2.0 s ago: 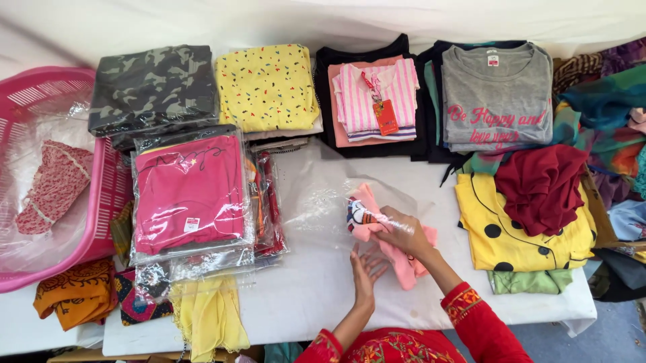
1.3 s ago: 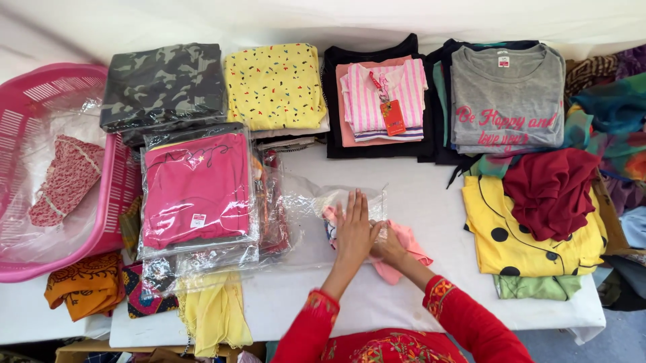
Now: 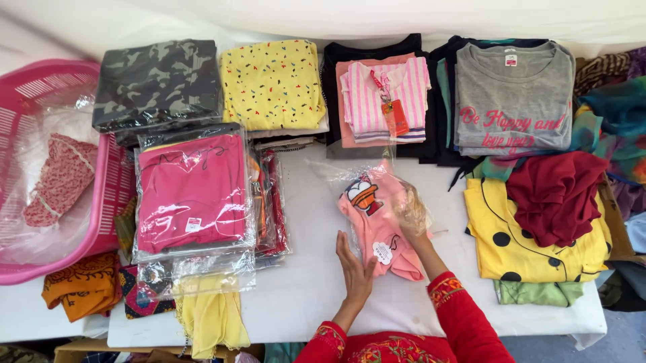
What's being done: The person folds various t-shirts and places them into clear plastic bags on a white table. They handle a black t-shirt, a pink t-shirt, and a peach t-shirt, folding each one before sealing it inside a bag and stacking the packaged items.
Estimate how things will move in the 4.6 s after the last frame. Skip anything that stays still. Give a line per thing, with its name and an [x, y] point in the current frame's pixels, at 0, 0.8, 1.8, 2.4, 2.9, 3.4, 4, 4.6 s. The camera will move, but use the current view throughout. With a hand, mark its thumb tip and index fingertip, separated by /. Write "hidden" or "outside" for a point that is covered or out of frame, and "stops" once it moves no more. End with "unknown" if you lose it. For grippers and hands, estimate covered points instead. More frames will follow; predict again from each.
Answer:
peach t-shirt with cartoon print: [384, 222] [388, 240] [360, 231] [350, 222] [349, 222] [350, 223] [352, 218] [355, 223]
clear plastic bag: [369, 200] [375, 218] [364, 232] [357, 231] [358, 232] [357, 230] [359, 223] [361, 227]
left hand: [375, 256]/[343, 234] [373, 281]/[355, 252] [369, 299]/[349, 272] [368, 298]/[351, 268] [369, 298]/[356, 272] [367, 296]/[345, 277] [393, 290]/[390, 272] [428, 292]/[421, 280]
right hand: [385, 204]/[399, 184] [367, 253]/[367, 222] [340, 228]/[345, 203] [320, 239]/[309, 220] [340, 216]/[342, 188] [385, 278]/[382, 256] [389, 287]/[381, 270] [392, 268]/[382, 254]

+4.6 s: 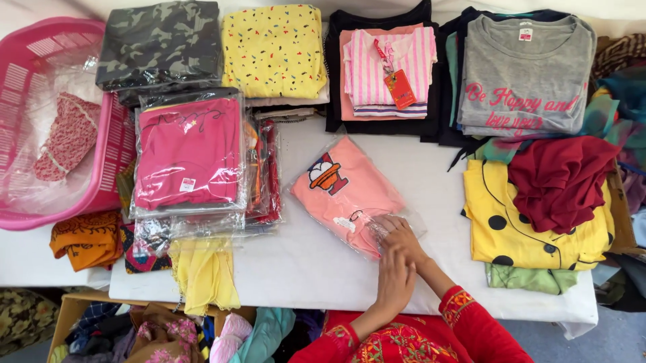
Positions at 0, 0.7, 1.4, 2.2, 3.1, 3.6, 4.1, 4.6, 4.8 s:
peach t-shirt with cartoon print: [348, 195] [345, 191] [341, 185] [342, 187] [338, 185] [337, 184] [338, 183] [342, 183] [348, 184]
left hand: [412, 264]/[406, 252] [396, 275]/[399, 262] [357, 260]/[361, 245] [370, 265]/[368, 257] [373, 270]/[373, 262] [374, 271]/[374, 263] [372, 273]/[373, 265] stops
right hand: [383, 241]/[374, 227] [376, 237]/[371, 227] [364, 231]/[361, 214] [367, 223]/[367, 214] [360, 212]/[357, 206] [357, 207]/[369, 186] [357, 194]/[361, 185] [364, 220]/[362, 209] [365, 202]/[372, 195]

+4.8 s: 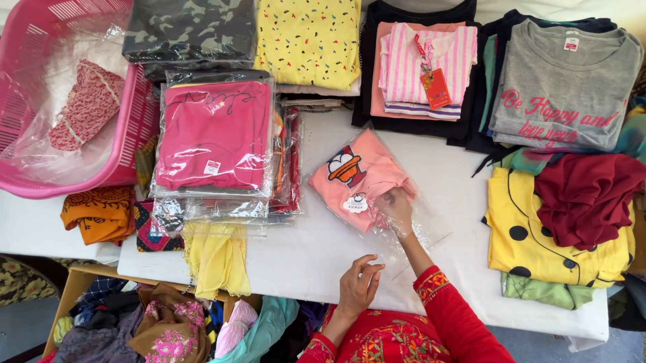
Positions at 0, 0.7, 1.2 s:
right hand: [377, 201]/[384, 195] [381, 184]/[377, 182] [378, 217]/[384, 215]

